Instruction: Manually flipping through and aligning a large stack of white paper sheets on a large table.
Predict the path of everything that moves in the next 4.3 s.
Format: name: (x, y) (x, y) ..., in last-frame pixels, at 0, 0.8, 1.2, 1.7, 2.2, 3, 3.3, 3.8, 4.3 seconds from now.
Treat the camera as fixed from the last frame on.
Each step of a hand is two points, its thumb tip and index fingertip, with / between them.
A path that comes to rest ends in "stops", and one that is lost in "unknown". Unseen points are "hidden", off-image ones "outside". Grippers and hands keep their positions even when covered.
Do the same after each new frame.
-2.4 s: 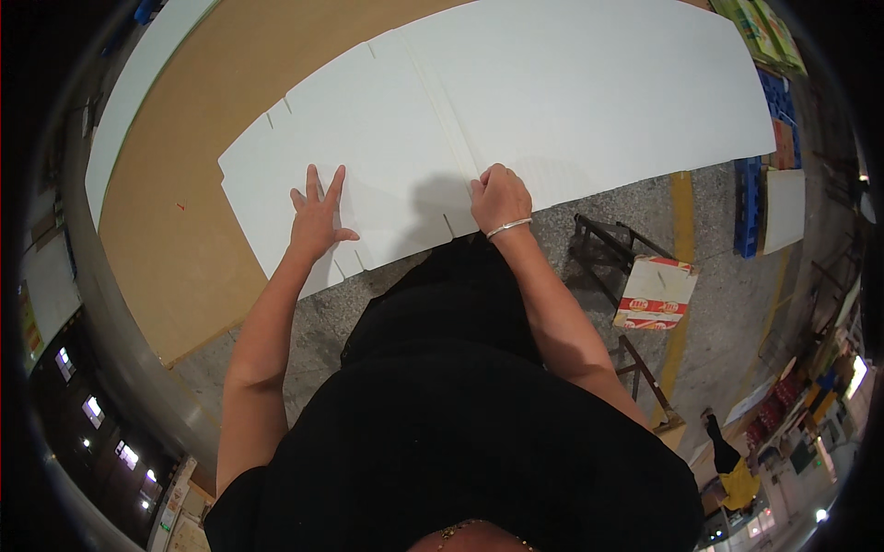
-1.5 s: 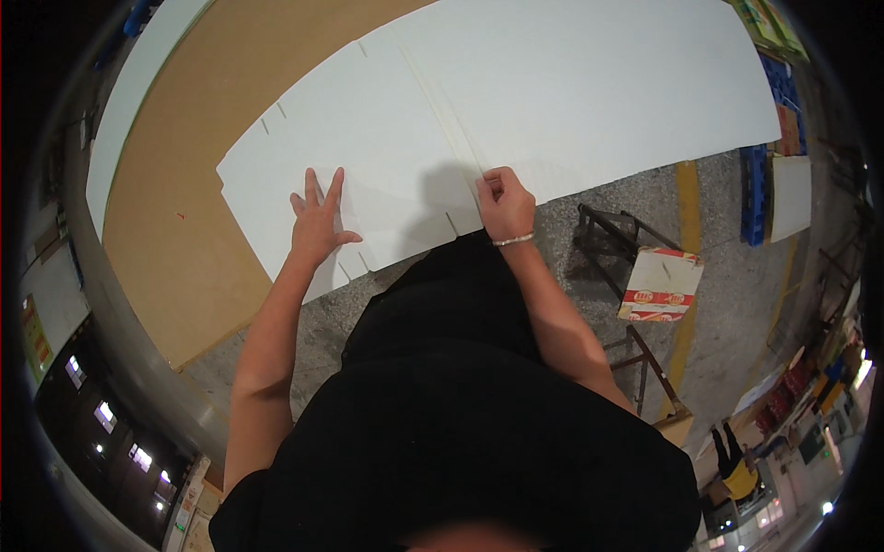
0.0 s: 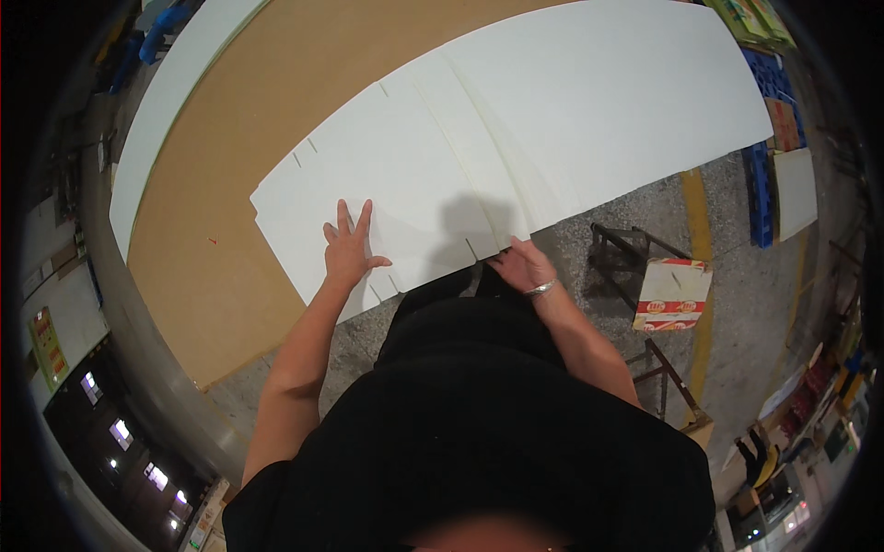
stack of white die-cut paper sheets: (477, 152) (440, 171) (450, 171) (444, 175) (448, 165) (456, 173) (450, 170) (443, 174) (464, 163)
left hand: (383, 267)/(370, 203) (370, 271)/(373, 210) (369, 272)/(372, 210) (370, 270)/(372, 209) (365, 272)/(368, 211) (367, 271)/(369, 211) (362, 274)/(363, 215) (358, 275)/(359, 216) (354, 276)/(357, 219)
right hand: (512, 240)/(498, 215) (453, 250)/(465, 212) (469, 243)/(475, 216) (427, 252)/(436, 222) (464, 233)/(479, 208) (451, 233)/(457, 205) (485, 223)/(495, 205) (474, 221)/(479, 184) (519, 209)/(518, 219)

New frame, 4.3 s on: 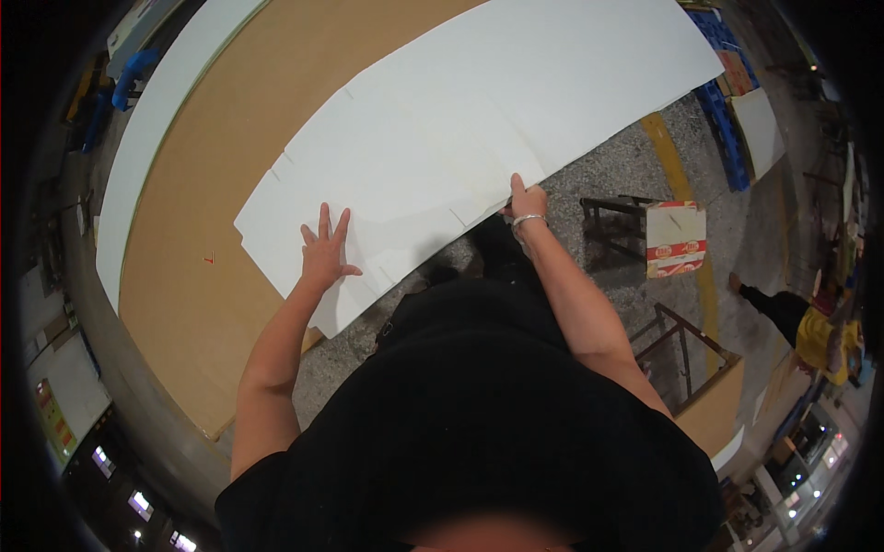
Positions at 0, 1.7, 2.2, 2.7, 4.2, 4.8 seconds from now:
stack of white die-cut paper sheets: (449, 138) (456, 145) (472, 135) (502, 119) (456, 143) (429, 147)
left hand: (352, 276)/(349, 212) (360, 79)/(353, 85) (379, 66)/(370, 77) (431, 23)/(420, 38) (366, 57)/(355, 78) (356, 289)/(318, 238)
right hand: (510, 173)/(510, 187) (511, 204)/(496, 186) (512, 192)/(497, 188) (574, 191)/(563, 181) (544, 191)/(530, 181) (491, 183)/(499, 164)

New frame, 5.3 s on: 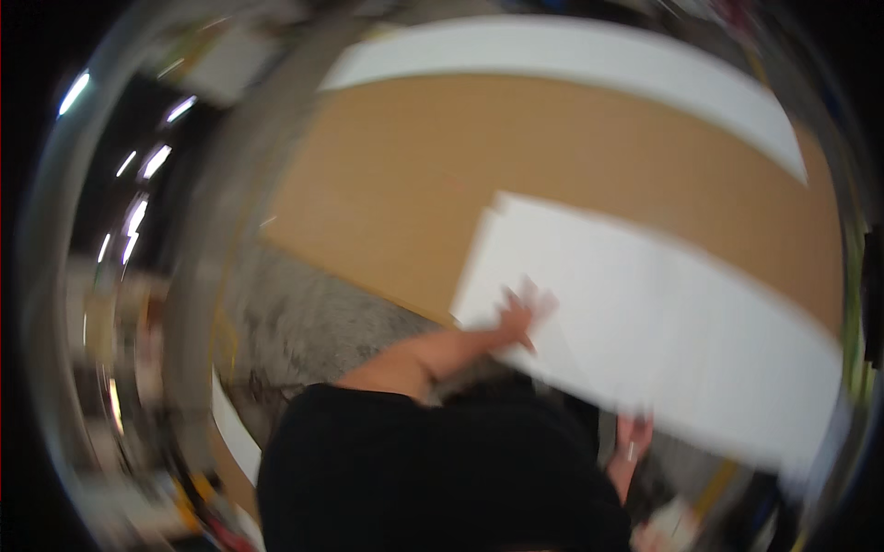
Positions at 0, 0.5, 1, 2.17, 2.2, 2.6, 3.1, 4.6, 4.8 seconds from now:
stack of white die-cut paper sheets: (635, 324) (644, 308) (658, 319) (637, 317) (642, 319) (638, 318) (641, 320) (661, 336) (655, 335)
left hand: (529, 355)/(551, 301) (536, 347)/(558, 289) (522, 340)/(543, 284) (512, 340)/(534, 285) (513, 338)/(536, 284) (506, 335)/(530, 281) (503, 333)/(528, 279) (670, 239)/(656, 230) (670, 242)/(652, 233)
right hand: (649, 409)/(642, 390) (631, 384)/(630, 388) (634, 374)/(634, 364) (626, 376)/(646, 368) (627, 378)/(651, 369) (627, 374)/(647, 360) (641, 389)/(629, 391) (634, 418)/(631, 405) (636, 411)/(638, 392)

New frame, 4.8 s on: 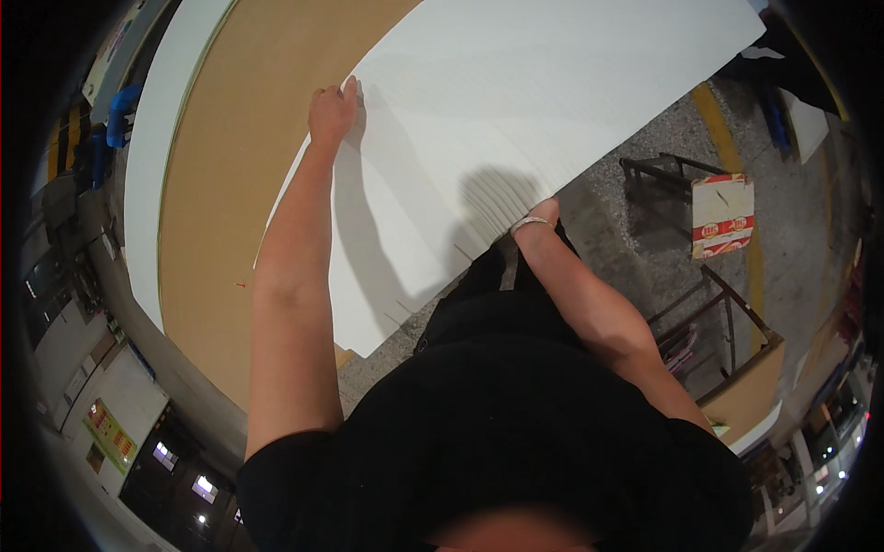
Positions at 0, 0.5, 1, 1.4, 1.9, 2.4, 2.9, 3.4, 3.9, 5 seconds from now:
stack of white die-cut paper sheets: (463, 131) (451, 143) (446, 145) (440, 143) (444, 148) (444, 149) (439, 157) (428, 155) stops
left hand: (353, 80)/(341, 94) (330, 96)/(328, 114) (329, 157)/(288, 141) (394, 269)/(338, 236) unknown
right hand: (548, 187)/(528, 172) (537, 194)/(518, 178) (564, 198)/(566, 188) (518, 185)/(528, 178) (517, 179)/(530, 182) (521, 176)/(531, 178) (502, 201)/(509, 193) (487, 205)/(485, 186) (483, 187)/(498, 190) (481, 201)/(498, 196)

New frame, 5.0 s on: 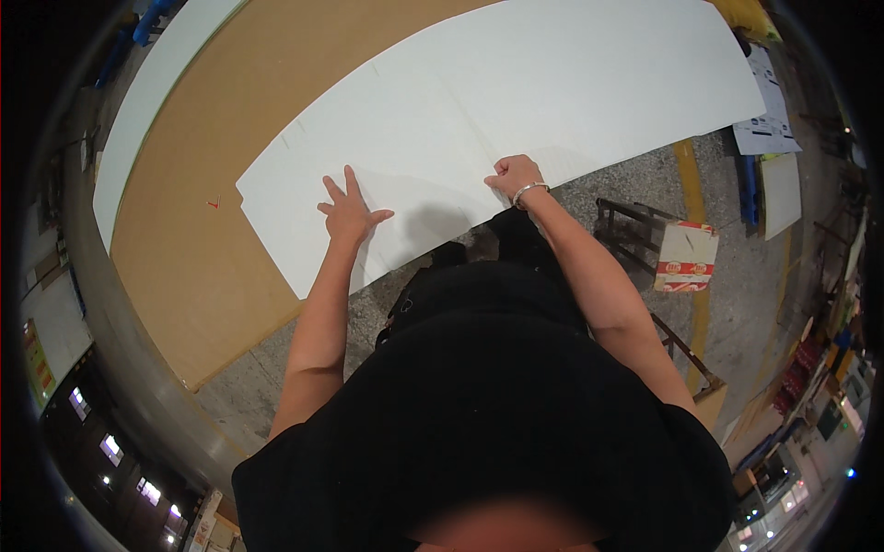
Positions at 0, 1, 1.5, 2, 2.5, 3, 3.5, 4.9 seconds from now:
stack of white die-cut paper sheets: (456, 124) (443, 135) (445, 135) (447, 135) (445, 137) (445, 134) (443, 132) (413, 156)
left hand: (390, 218)/(346, 168) (371, 236)/(352, 173) (368, 236)/(351, 173) stops
right hand: (486, 183)/(503, 183) (475, 190)/(503, 189) (482, 175)/(498, 177) (477, 179)/(490, 165) (475, 182)/(492, 179) (469, 181)/(481, 179) (469, 188)/(480, 184) (452, 209)/(457, 203)

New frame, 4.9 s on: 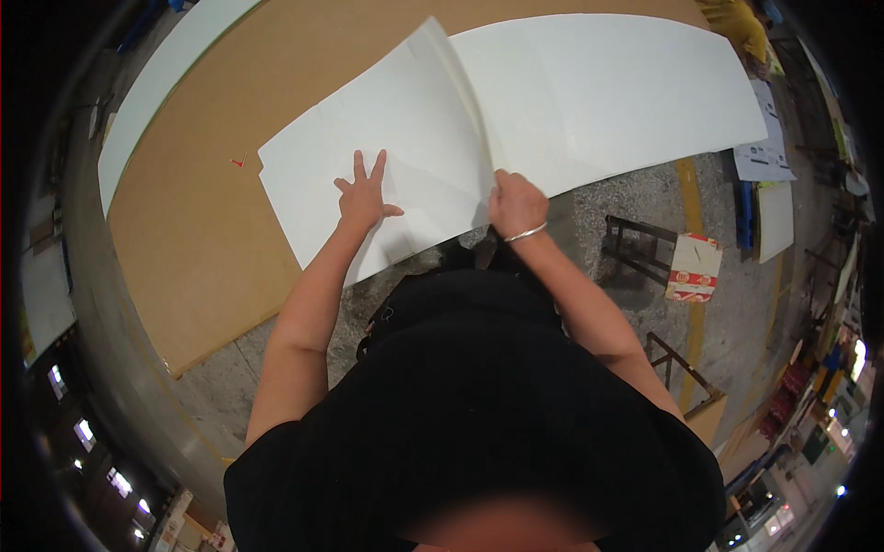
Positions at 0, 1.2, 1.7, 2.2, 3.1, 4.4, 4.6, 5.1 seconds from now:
stack of white die-cut paper sheets: (463, 138) (486, 132) (491, 129) (493, 130) (501, 130) (480, 134) (484, 131) (487, 130)
left hand: (394, 217)/(385, 153) (386, 222)/(376, 158) (381, 225)/(373, 162) (380, 230)/(371, 164) stops
right hand: (500, 192)/(505, 187) (501, 192)/(511, 173) (517, 194)/(512, 206) (519, 190)/(527, 185) (491, 187)/(508, 192) (493, 181)/(501, 181) (505, 172)/(517, 174) (505, 175)/(511, 177)

